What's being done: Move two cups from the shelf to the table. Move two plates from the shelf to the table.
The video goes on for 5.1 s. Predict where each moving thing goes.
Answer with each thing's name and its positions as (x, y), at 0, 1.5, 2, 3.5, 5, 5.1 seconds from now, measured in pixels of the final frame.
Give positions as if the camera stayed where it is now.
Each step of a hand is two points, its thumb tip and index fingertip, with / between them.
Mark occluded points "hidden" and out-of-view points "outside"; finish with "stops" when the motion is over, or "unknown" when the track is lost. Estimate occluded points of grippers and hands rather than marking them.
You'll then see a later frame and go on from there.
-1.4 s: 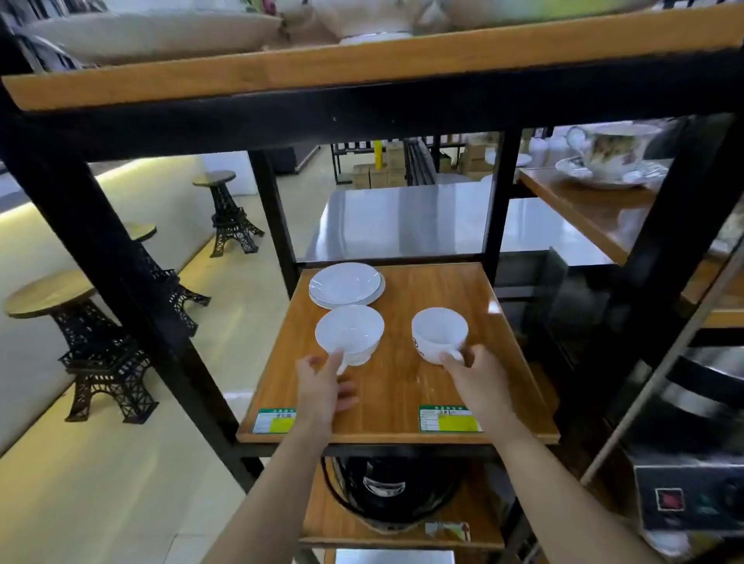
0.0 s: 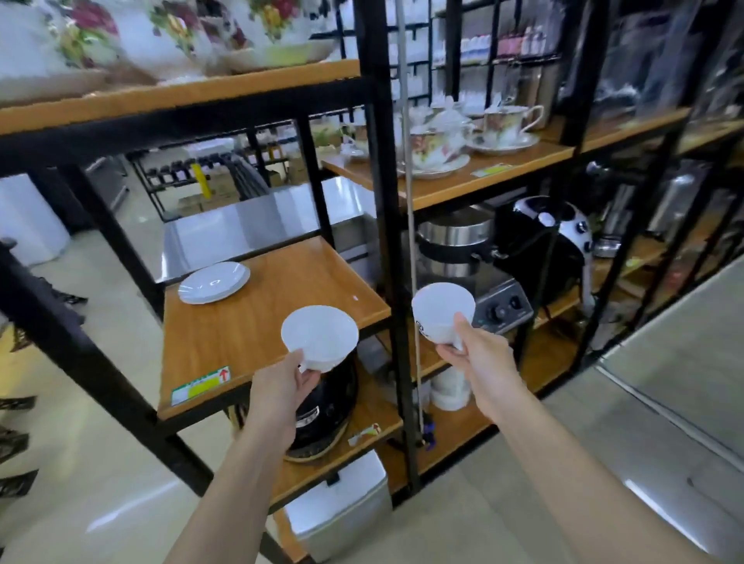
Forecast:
wide white cup: (320, 337) outside outside hidden hidden hidden
small white cup: (443, 312) outside outside hidden hidden hidden
left hand: (303, 352)/(297, 359) outside outside outside (240, 303)/(197, 294) (227, 294)/(191, 286)
right hand: (453, 316)/(448, 324) outside outside outside (262, 276)/(267, 227) (252, 272)/(260, 227)

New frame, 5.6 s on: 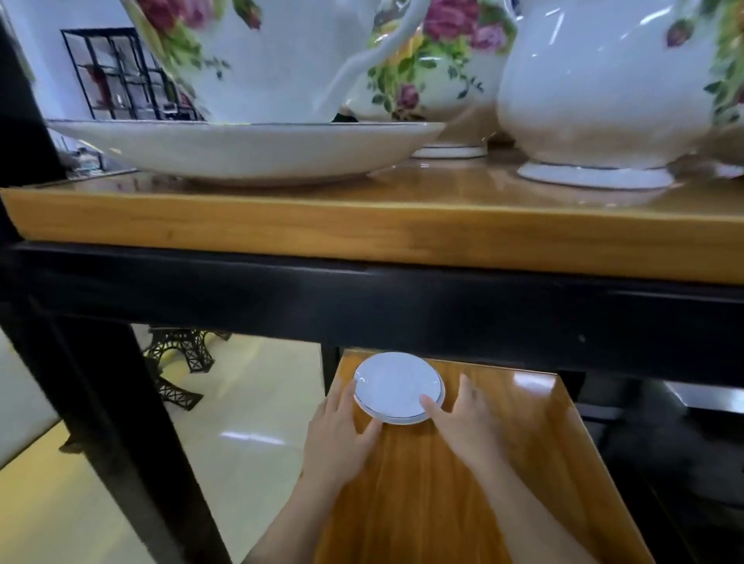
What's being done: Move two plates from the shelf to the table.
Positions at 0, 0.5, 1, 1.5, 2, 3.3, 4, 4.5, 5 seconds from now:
white saucer with dark rim: (396, 385) (397, 388) (417, 415) (454, 509) outside hidden hidden hidden hidden
plain white saucer: (400, 402) (398, 407) (416, 446) hidden hidden hidden hidden hidden hidden
left hand: (385, 408)/(357, 371) (371, 377)/(355, 377) (393, 404)/(371, 406) (418, 491)/(408, 467) outside unknown
right hand: (421, 393)/(464, 371) (421, 397)/(444, 396) (440, 427)/(461, 407) (490, 497)/(497, 455) outside unknown

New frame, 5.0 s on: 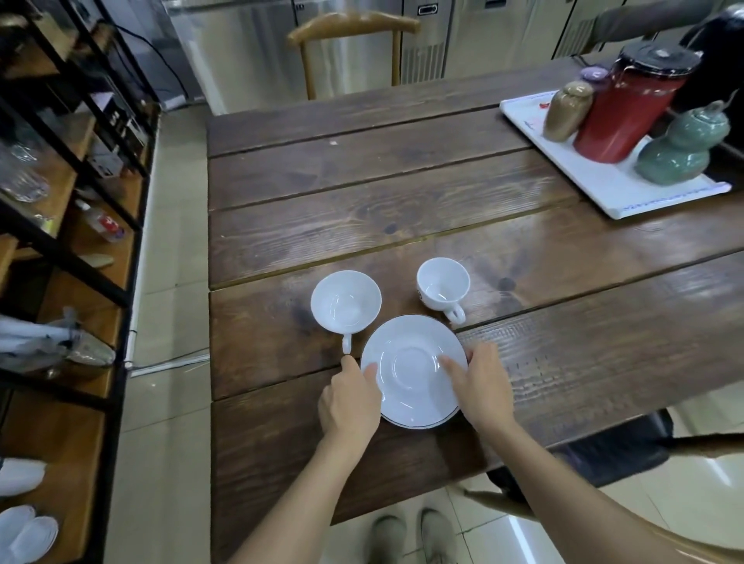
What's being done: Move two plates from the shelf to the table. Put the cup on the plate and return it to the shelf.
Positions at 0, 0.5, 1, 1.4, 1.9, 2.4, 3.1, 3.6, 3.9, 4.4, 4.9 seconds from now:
wide white cup: (346, 302) (346, 302) (346, 302) (346, 302) (346, 302) (346, 302) (346, 302) (346, 302) (346, 302) (371, 306) (411, 356)
small white cup: (443, 285) (443, 285) (443, 285) (443, 285) (440, 283) (490, 262) (540, 306) stops
white saucer with dark rim: (414, 370) (522, 324) (535, 319) stops
left hand: (370, 358)/(356, 369) (476, 316)/(469, 328) (504, 335)/(497, 323) (502, 291)/(498, 304) (432, 290)/(405, 272) (476, 268)/(478, 246) (529, 304)/(530, 287) (373, 247)/(376, 243) (322, 288)/(285, 281) (350, 293)/(346, 297) (381, 353)/(394, 343)
right hand: (443, 352)/(462, 358) (554, 306)/(573, 310) (565, 314)/(578, 311) (570, 276)/(581, 282) (450, 264)/(444, 268) (505, 242)/(500, 242) (558, 291)/(554, 294) (472, 254)/(476, 249) (362, 277)/(381, 266) (370, 278)/(375, 282) (415, 327)/(419, 334)

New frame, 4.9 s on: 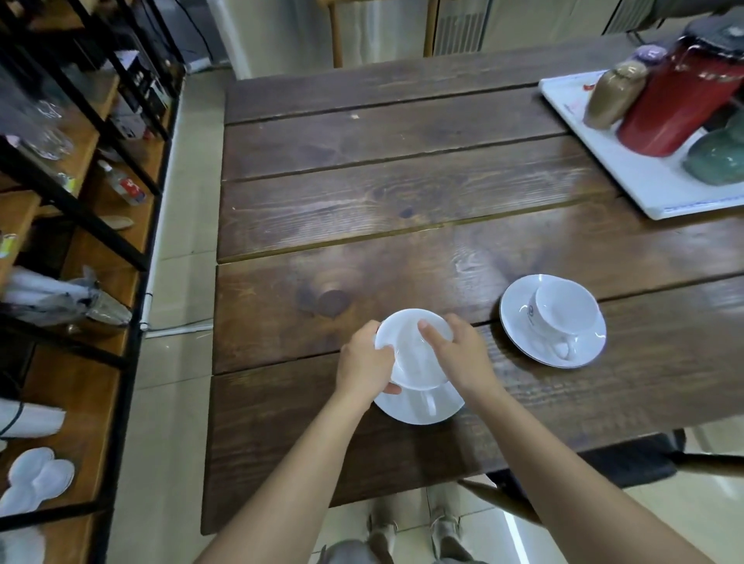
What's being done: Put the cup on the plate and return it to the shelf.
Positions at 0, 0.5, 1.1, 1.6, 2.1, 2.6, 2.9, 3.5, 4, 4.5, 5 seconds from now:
wide white cup: (415, 349) (413, 354) (415, 354) (413, 312) (277, 425) outside hidden hidden hidden hidden hidden
plain white saucer: (418, 393) (418, 393) (416, 380) (410, 339) (295, 452) outside hidden hidden hidden hidden hidden
left hand: (384, 343)/(398, 334) (383, 341)/(381, 332) (399, 346)/(379, 349) (377, 313)/(356, 305) (221, 463)/(206, 457) unknown
right hand: (422, 319)/(425, 326) (432, 322)/(435, 329) (428, 337)/(437, 357) (436, 293)/(449, 293) (301, 380)/(321, 365) outside unknown

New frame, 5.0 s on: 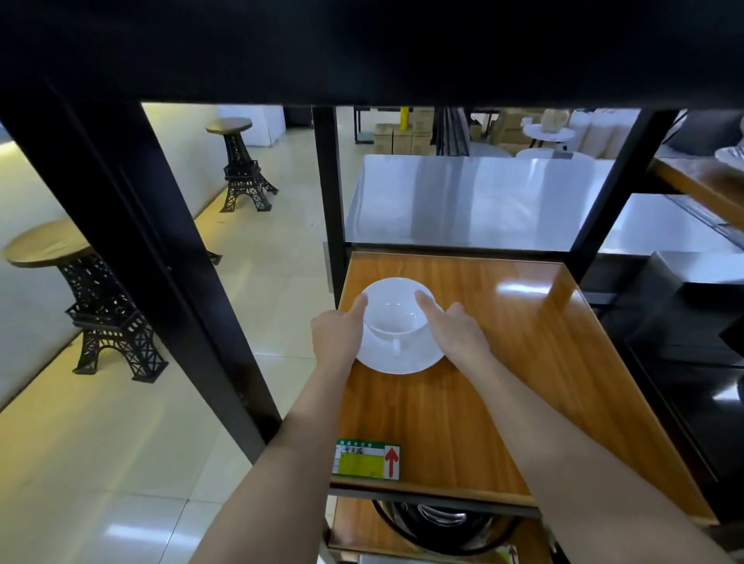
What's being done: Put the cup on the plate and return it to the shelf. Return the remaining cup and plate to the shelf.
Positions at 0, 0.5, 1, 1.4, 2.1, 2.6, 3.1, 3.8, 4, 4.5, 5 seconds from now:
left hand: (362, 293)/(353, 327) (369, 276)/(351, 313) (467, 382)/(429, 331) outside unknown
right hand: (420, 291)/(443, 310) (439, 280)/(463, 294) (535, 406)/(580, 315) outside unknown

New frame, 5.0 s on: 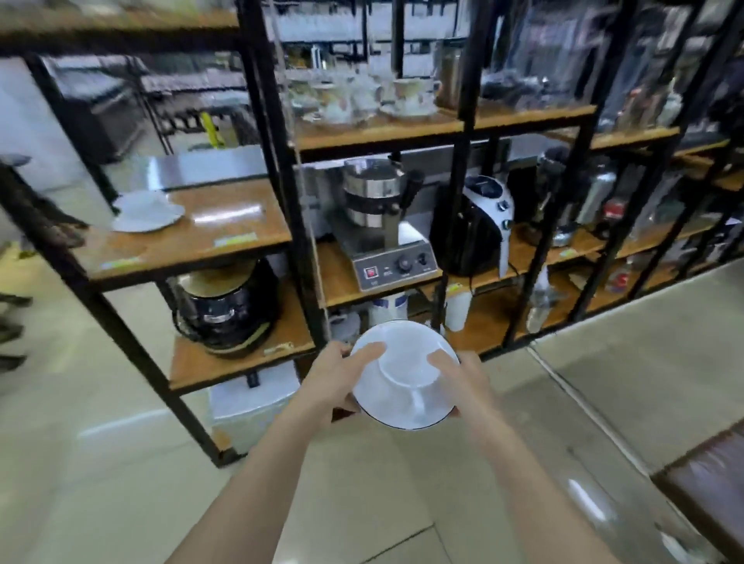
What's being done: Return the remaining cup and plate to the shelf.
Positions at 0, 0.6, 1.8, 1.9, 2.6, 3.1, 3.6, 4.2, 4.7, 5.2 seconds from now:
wide white cup: (141, 206) (141, 206) (141, 206) (141, 206) (141, 206) (141, 206) (145, 204) (151, 211) (156, 210) (157, 209)
small white cup: (408, 357) (252, 254) (251, 208) (251, 209) (248, 204) (257, 203) stops
white saucer with dark rim: (403, 380) (238, 262) (239, 204) (239, 204) (233, 195) stops
plain white saucer: (149, 217) (149, 217) (149, 217) (149, 217) (149, 217) (149, 217) (154, 219) (160, 225) stops
left hand: (385, 339)/(369, 354) (208, 235)/(208, 256) (218, 180)/(218, 196) (219, 181)/(217, 197) (208, 166)/(220, 187) (138, 154)/(142, 164) (104, 178)/(130, 195) (106, 200)/(121, 214) (108, 193)/(131, 215) (118, 196)/(132, 214)
right hand: (432, 352)/(438, 347) (252, 235)/(265, 241) (243, 182)/(254, 194) (244, 182)/(254, 195) (237, 162)/(244, 186) (191, 157)/(199, 158) (157, 184)/(159, 190) (177, 206)/(192, 210) (186, 210)/(189, 217) (184, 207)/(191, 214)

